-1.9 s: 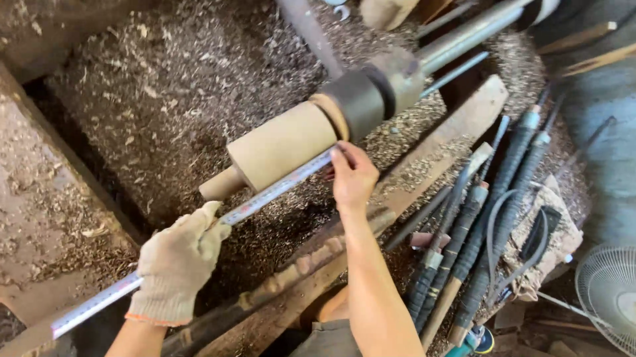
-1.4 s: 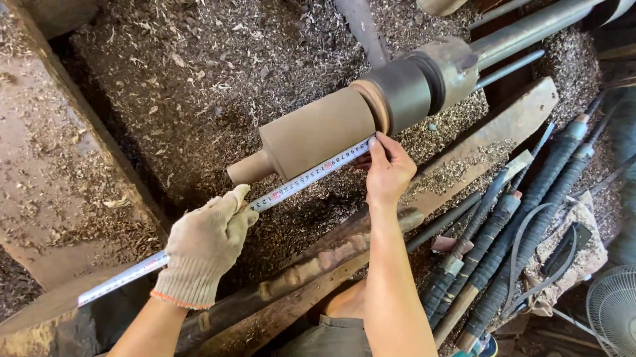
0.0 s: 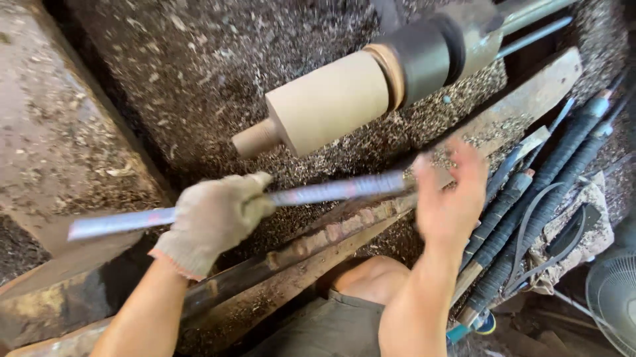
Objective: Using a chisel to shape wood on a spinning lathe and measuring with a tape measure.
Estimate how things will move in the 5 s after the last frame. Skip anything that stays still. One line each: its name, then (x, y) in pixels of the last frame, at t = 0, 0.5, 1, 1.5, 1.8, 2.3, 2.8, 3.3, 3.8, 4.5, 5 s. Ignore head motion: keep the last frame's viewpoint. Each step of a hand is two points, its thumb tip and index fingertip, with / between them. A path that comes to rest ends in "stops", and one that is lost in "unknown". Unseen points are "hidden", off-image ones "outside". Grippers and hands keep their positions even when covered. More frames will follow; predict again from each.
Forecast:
metal measuring tape strip: (243, 205) (428, 166) (508, 204) (475, 109) (446, 62) (424, 46) outside (515, 260) (518, 205) stops
long chisel with black wrapped handle and silver ferrule: (457, 248) (457, 248) (457, 248) (457, 248) (457, 248) (457, 248) (457, 248) (457, 248) (454, 228) (387, 291) (373, 289)
left hand: (268, 204)/(266, 177) (152, 122)/(79, 100) (306, 169)/(314, 176) (302, 153)/(310, 145) (354, 137)/(362, 162) (278, 141)/(286, 134) (236, 146)/(251, 151) (245, 83)/(243, 91) (269, 158)/(250, 134) (405, 287)/(409, 298) (256, 214)/(267, 159)
right hand: (415, 163)/(443, 140) (434, 289)/(432, 283) (399, 216)/(409, 210) (335, 148)/(340, 144) (295, 120)/(301, 113) (282, 111)/(281, 100) (605, 226)/(587, 211) (499, 301)/(526, 303) (396, 304)/(433, 285) (404, 325)/(409, 267) (368, 342)/(385, 263)

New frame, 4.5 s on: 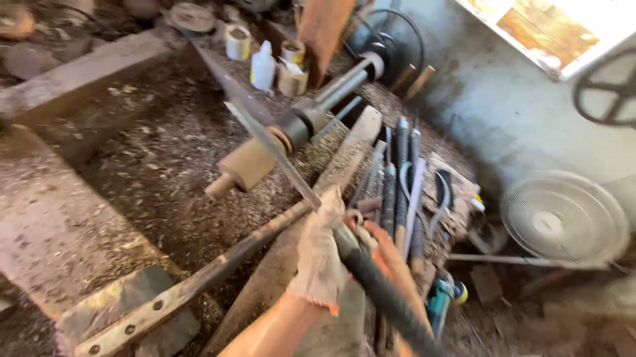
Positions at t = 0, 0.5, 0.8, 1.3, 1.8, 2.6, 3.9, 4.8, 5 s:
long chisel with black wrapped handle and silver ferrule: (344, 241) (339, 257) (333, 287) (312, 267) (294, 241) (291, 237) (293, 237) (284, 244) (280, 249)
left hand: (329, 191)/(338, 203) (249, 251)/(245, 213) (232, 245)/(239, 231) (221, 238)/(237, 216) (262, 227)/(259, 215) (256, 225)/(248, 217) (257, 223)/(245, 211) (258, 229)/(249, 214) (259, 230)/(249, 212)
right hand: (358, 244)/(351, 227) (352, 283)/(341, 241) (356, 326)/(340, 281) (336, 303)/(323, 272) (326, 276)/(300, 239) (325, 271)/(300, 245) (327, 269)/(302, 240) (316, 284)/(298, 252) (311, 292)/(298, 259)

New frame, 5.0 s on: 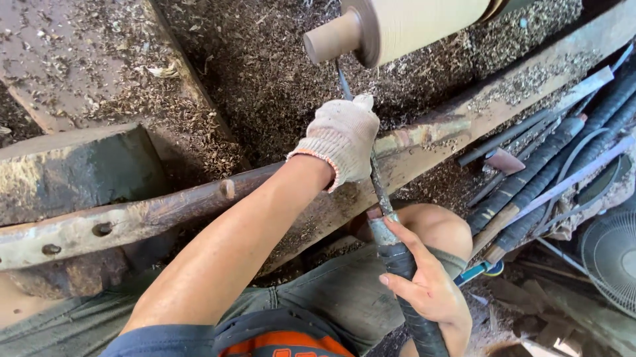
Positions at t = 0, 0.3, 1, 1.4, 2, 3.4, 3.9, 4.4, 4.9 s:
long chisel with black wrapped handle and silver ferrule: (385, 229) (372, 231) (384, 225) (393, 219) (400, 216) (370, 229) (357, 231) (373, 225) (380, 222)
left hand: (359, 160)/(358, 121) (354, 161)/(356, 137) (353, 159)/(352, 136) (357, 160)/(350, 138) (358, 152)/(344, 125) (349, 162)/(351, 138) (343, 166)/(348, 140) (348, 163)/(348, 139) (346, 161)/(346, 136)
right hand: (384, 282)/(386, 224) (365, 284)/(374, 225) (384, 275)/(383, 216) (398, 269)/(391, 212) (410, 263)/(396, 208) (364, 280)/(368, 221) (347, 284)/(357, 226) (373, 276)/(372, 220) (387, 273)/(378, 217)

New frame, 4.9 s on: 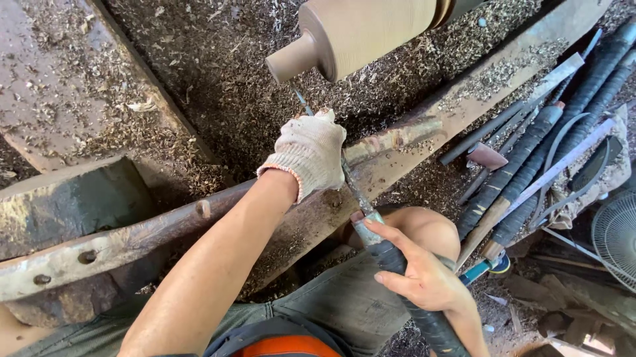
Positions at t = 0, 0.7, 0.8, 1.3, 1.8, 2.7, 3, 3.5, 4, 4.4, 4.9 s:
long chisel with black wrapped handle and silver ferrule: (371, 229) (375, 226) (377, 226) (366, 228) (380, 267) (367, 282) (360, 277) (361, 265) stops
left hand: (332, 175)/(329, 151) (330, 175)/(322, 155) (331, 172)/(322, 153) (334, 174)/(330, 151) (295, 87)/(278, 27) (325, 176)/(366, 151) (321, 188)/(332, 163) (330, 179)/(347, 152) (331, 181)/(343, 157) (329, 184)/(348, 153) (334, 179)/(349, 151)
right hand: (383, 278)/(370, 224) (389, 273)/(374, 221) (391, 273)/(375, 219) (374, 279)/(367, 223) (408, 308)/(406, 259) (391, 350)/(379, 296) (369, 344)/(368, 287) (349, 344)/(375, 278) (342, 351)/(369, 291) (344, 343)/(369, 278) (345, 348)/(373, 284)

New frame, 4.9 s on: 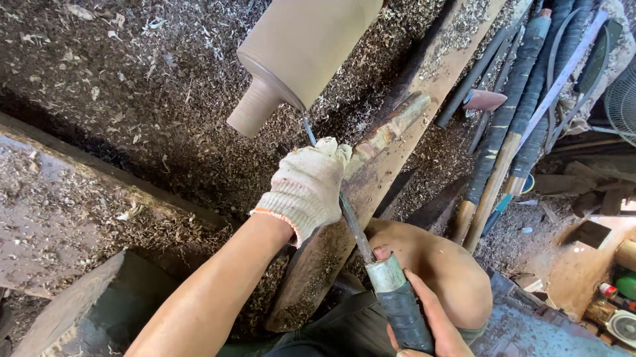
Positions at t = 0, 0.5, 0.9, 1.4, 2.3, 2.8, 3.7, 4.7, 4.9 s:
long chisel with black wrapped handle and silver ferrule: (386, 274) (385, 272) (383, 270) (383, 269) (387, 264) (386, 265) (382, 263) stops
left hand: (331, 198)/(337, 161) (333, 204)/(337, 166) (324, 202)/(322, 172) (329, 196)/(333, 167) (333, 203)/(338, 166) (329, 207)/(331, 178) (328, 212)/(325, 182) (328, 213)/(325, 176) (335, 216)/(330, 176)
right hand: (396, 352)/(405, 274) (398, 356)/(404, 276) (396, 354)/(400, 271) (398, 349)/(399, 267) (409, 346)/(400, 263) (407, 345)/(398, 263) (396, 334)/(396, 259) (398, 333)/(395, 257) (402, 332)/(398, 255)

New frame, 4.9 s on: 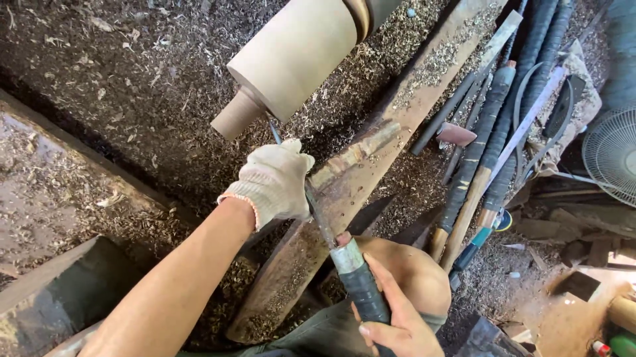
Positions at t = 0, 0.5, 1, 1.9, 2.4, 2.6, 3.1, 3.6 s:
long chisel with black wrapped handle and silver ferrule: (347, 257) (343, 255) (351, 254) (350, 253) (357, 248) (347, 254) (344, 258) (350, 254)
left hand: (301, 211)/(301, 176) (297, 208)/(296, 174) (299, 209)/(298, 175) (300, 212)/(295, 179) (300, 214)/(293, 180) (301, 213)/(294, 177) (299, 220)/(289, 183) (303, 216)/(298, 177)
right hand: (362, 332)/(364, 257) (354, 331)/(359, 257) (369, 328)/(369, 256) (367, 328)/(370, 254) (382, 320)/(376, 244) (367, 332)/(365, 255) (357, 334)/(364, 258) (368, 328)/(369, 254)

